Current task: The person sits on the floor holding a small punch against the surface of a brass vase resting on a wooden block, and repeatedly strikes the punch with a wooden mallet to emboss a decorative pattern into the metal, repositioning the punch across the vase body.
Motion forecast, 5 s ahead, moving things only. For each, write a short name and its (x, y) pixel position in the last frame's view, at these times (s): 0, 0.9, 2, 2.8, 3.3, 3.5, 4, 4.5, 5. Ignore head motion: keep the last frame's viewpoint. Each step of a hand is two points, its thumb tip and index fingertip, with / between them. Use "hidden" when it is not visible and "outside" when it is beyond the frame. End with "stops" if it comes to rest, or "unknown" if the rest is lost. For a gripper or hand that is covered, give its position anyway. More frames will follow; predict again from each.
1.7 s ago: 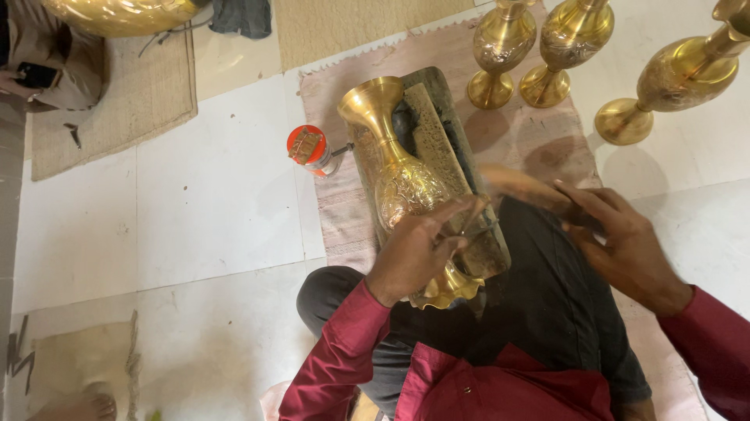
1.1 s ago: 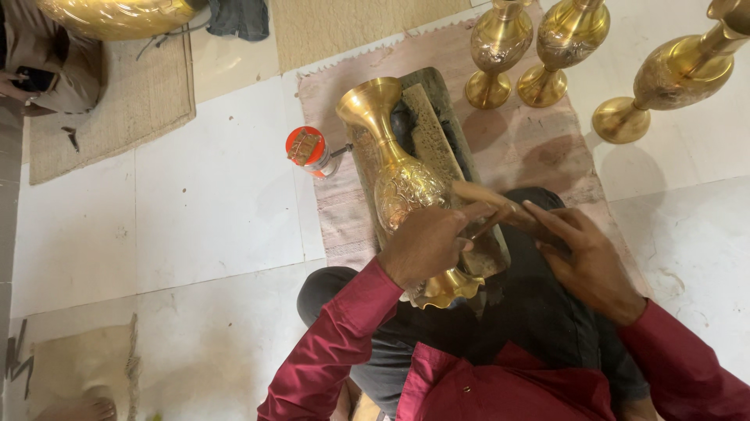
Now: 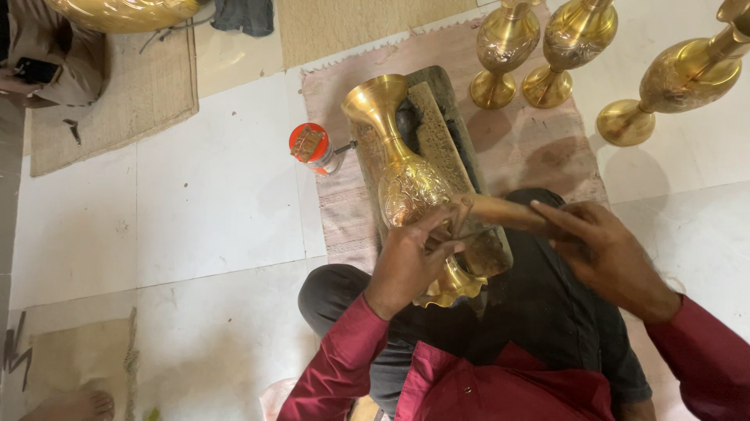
wooden mallet stick: (530, 220) (558, 181) (550, 187) (594, 155) (530, 193) (533, 184) (543, 195) (529, 205) (554, 180)
left hand: (466, 246)/(463, 202) (461, 245)/(460, 205) (463, 247)/(463, 202) (465, 248)/(467, 202) (452, 253)/(457, 210) (456, 251)/(464, 209) (461, 253)/(470, 211) (453, 252)/(450, 210) (451, 252)/(445, 212)
right hand: (554, 247)/(535, 202) (583, 209)/(559, 167) (583, 210)/(565, 171) (582, 205)/(585, 155) (555, 224)/(542, 175) (564, 218)/(549, 169) (574, 219)/(557, 184) (561, 235)/(536, 188) (575, 206)/(547, 165)

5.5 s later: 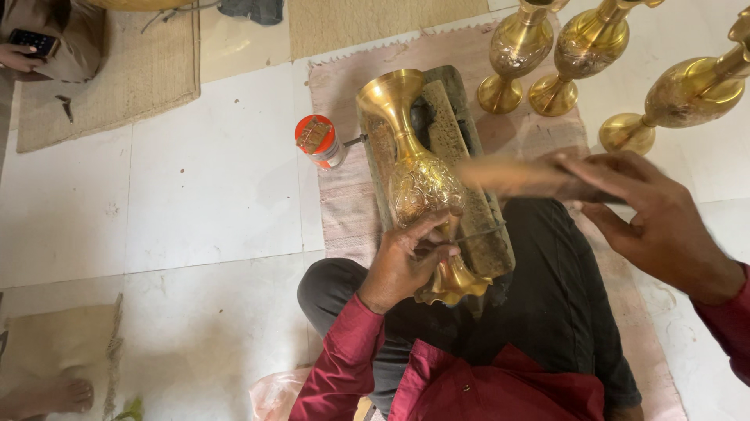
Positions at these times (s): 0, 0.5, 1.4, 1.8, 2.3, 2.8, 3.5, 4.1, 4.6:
wooden mallet stick: (551, 181) (564, 173) (569, 171) (560, 181) (583, 168) (522, 203) (545, 175) (553, 152) (552, 155)
right hand: (584, 212)/(563, 159) (570, 213)/(572, 150) (573, 209)/(574, 149) (574, 210)/(568, 150) (582, 207)/(588, 158) (552, 236)/(539, 188) (570, 202)/(553, 155) (575, 193)/(567, 137) (569, 193)/(566, 142)

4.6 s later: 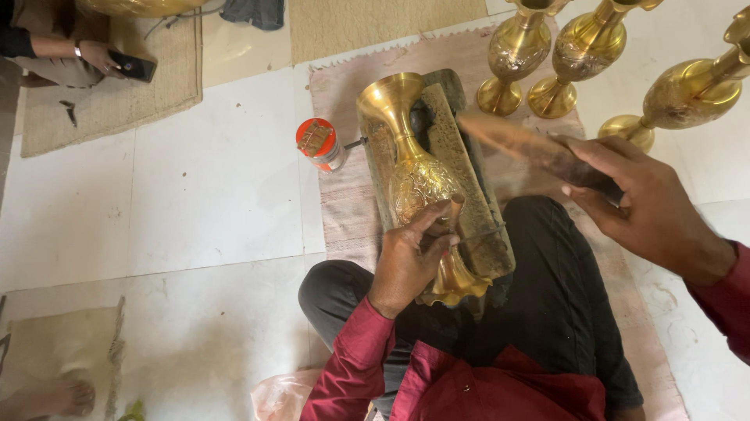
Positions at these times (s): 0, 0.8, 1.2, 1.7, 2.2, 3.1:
wooden mallet stick: (551, 157) (561, 172) (550, 163) (565, 171) (556, 170) (553, 166)
small metal punch: (454, 215) (451, 219) (450, 222) (446, 224) stops
left hand: (454, 241)/(450, 202) (451, 243)/(448, 205) (449, 243)/(448, 206) (447, 245)/(444, 209) (445, 245)/(442, 210) (437, 249)/(435, 217)
right hand: (569, 194)/(565, 144) (582, 189)/(551, 155) (580, 195)/(558, 152) (589, 190)/(554, 158) (582, 188)/(548, 157) (583, 189)/(534, 158)

